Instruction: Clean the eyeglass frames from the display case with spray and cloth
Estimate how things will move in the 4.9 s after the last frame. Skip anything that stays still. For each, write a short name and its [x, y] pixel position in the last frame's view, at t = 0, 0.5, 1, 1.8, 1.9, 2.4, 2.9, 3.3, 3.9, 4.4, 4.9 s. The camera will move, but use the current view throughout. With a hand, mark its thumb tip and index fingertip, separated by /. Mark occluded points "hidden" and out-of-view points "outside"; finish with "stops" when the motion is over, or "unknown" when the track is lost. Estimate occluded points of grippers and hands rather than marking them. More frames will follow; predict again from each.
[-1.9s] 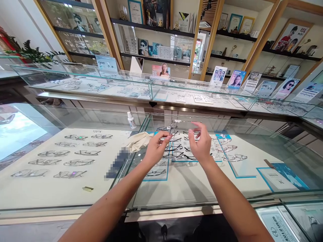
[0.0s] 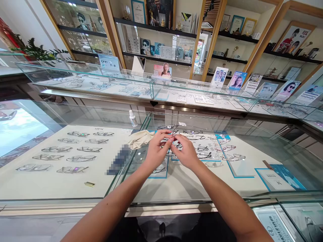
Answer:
thin metal-rimmed eyeglasses: [175, 132] [181, 128] [183, 127] [193, 122] [194, 121] [191, 109] [178, 104] [175, 108] [185, 103] [187, 103] [185, 106]
small white spray bottle: [133, 119] [133, 119] [133, 119] [149, 102] [154, 99] [150, 101] [150, 97] [155, 100] [161, 96] [141, 92] [134, 114]
left hand: [173, 139]/[174, 139] [154, 152]/[155, 151] [151, 130]/[150, 130] [156, 104]/[152, 104] [160, 96]/[159, 103] [151, 80]/[163, 114] [158, 90]/[164, 113] [163, 98]/[165, 117] [174, 106]/[170, 125] [149, 95]/[151, 102] [139, 120]/[137, 118]
right hand: [171, 143]/[169, 140] [177, 138]/[173, 133] [178, 137]/[174, 133] [187, 131]/[181, 130] [189, 130]/[183, 129] [189, 114]/[183, 119] [177, 109]/[171, 117] [173, 114]/[167, 122] [184, 103]/[178, 109] [188, 101]/[182, 106] [186, 103]/[180, 107]

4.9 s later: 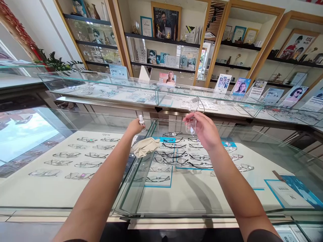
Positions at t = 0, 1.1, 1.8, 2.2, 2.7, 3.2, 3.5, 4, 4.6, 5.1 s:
thin metal-rimmed eyeglasses: [192, 116] [193, 117] [192, 116] [182, 122] [179, 121] [179, 121] [179, 122] [179, 125] stops
beige cleaning cloth: [145, 147] [149, 147] [156, 127] [167, 132] [173, 127] [174, 128] [175, 128] [183, 115] stops
left hand: [145, 127]/[144, 125] [159, 140]/[156, 137] [156, 116]/[154, 119] [168, 111]/[161, 115] [171, 113]/[168, 117] [175, 115]/[171, 121] [177, 112]/[171, 118] [180, 113]/[175, 123] [182, 119]/[177, 123] [175, 109]/[176, 122]
right hand: [194, 113]/[188, 118] [195, 113]/[189, 118] [192, 115]/[186, 120] [182, 120]/[176, 127] [179, 122]/[174, 128] [178, 124]/[175, 130] [176, 125]/[173, 133] stops

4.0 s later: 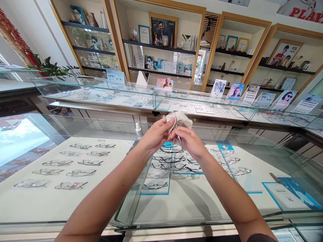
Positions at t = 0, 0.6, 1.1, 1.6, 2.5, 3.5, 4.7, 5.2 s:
thin metal-rimmed eyeglasses: [177, 130] [176, 131] [177, 131] [178, 130] [179, 130] [189, 126] [185, 119] [186, 119]
beige cleaning cloth: [179, 122] [179, 122] [178, 123] [176, 122] [177, 122] [177, 131] [183, 140] [183, 139]
left hand: [177, 118]/[172, 128] [179, 124]/[174, 129] [172, 115]/[173, 127] [180, 130]/[177, 123] [181, 128]/[177, 125] [172, 117]/[178, 123] [186, 132]/[186, 135] [190, 139]/[189, 132]
right hand: [174, 130]/[172, 139] [175, 131]/[172, 139] [174, 131]/[171, 140] [178, 129]/[174, 137] [177, 130]/[174, 139] [192, 119]/[186, 123] [186, 121]/[179, 122] [186, 121]/[181, 120]

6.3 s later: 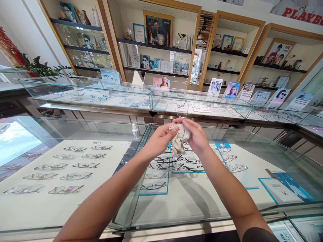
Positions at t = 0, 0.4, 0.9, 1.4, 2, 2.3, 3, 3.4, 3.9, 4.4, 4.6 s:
thin metal-rimmed eyeglasses: [181, 118] [181, 119] [182, 119] [182, 119] [183, 119] [182, 120] [183, 119] [185, 118] [196, 115] [196, 119] [194, 121]
beige cleaning cloth: [179, 137] [179, 137] [177, 137] [180, 136] [181, 137] [181, 138] [181, 135] [182, 134] [169, 135] [141, 149] [136, 153]
left hand: [182, 127]/[182, 135] [185, 136]/[185, 131] [184, 129]/[182, 133] [180, 126]/[181, 135] [187, 136]/[185, 132] [181, 125]/[182, 132] [185, 133]/[181, 133] [182, 126]/[179, 135] [162, 119]/[154, 128] [141, 140]/[139, 138] unknown
right hand: [182, 121]/[176, 121] [183, 120]/[178, 121] [181, 123]/[178, 124] [183, 122]/[182, 124] [183, 121]/[182, 123] [180, 123]/[178, 125] [183, 121]/[182, 123] [186, 118]/[184, 121] [200, 113]/[198, 115] [198, 117]/[199, 123] [197, 123]/[198, 128]

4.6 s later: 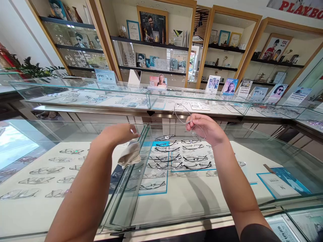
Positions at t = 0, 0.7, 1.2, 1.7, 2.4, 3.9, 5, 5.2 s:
thin metal-rimmed eyeglasses: [189, 120] [181, 127] [175, 121] [164, 109] [166, 110] [167, 112] [170, 110] [171, 109]
right hand: [192, 122]/[193, 126] [185, 131]/[189, 135] [192, 116]/[188, 119] [179, 121]/[188, 110] [182, 118]/[188, 113] [182, 117]/[186, 113] [184, 117]/[190, 112] [184, 117]/[191, 112]

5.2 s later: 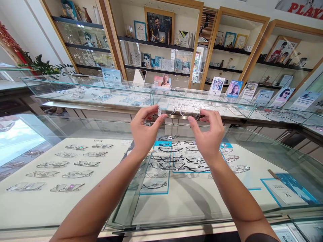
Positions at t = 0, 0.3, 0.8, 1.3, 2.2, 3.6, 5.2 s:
thin metal-rimmed eyeglasses: [178, 110] [178, 111] [175, 113] [172, 109] [170, 113] [175, 123] [195, 131]
left hand: [166, 115]/[159, 107] [166, 115]/[159, 108] [167, 116]/[157, 108] [165, 115]/[152, 104] [166, 116]/[151, 103] [179, 128]/[173, 113] [189, 137]/[186, 140]
right hand: [191, 118]/[198, 113] [191, 117]/[197, 112] [190, 118]/[194, 114] [187, 121]/[191, 108] [193, 119]/[191, 117] [184, 125]/[183, 129] [214, 128]/[211, 129]

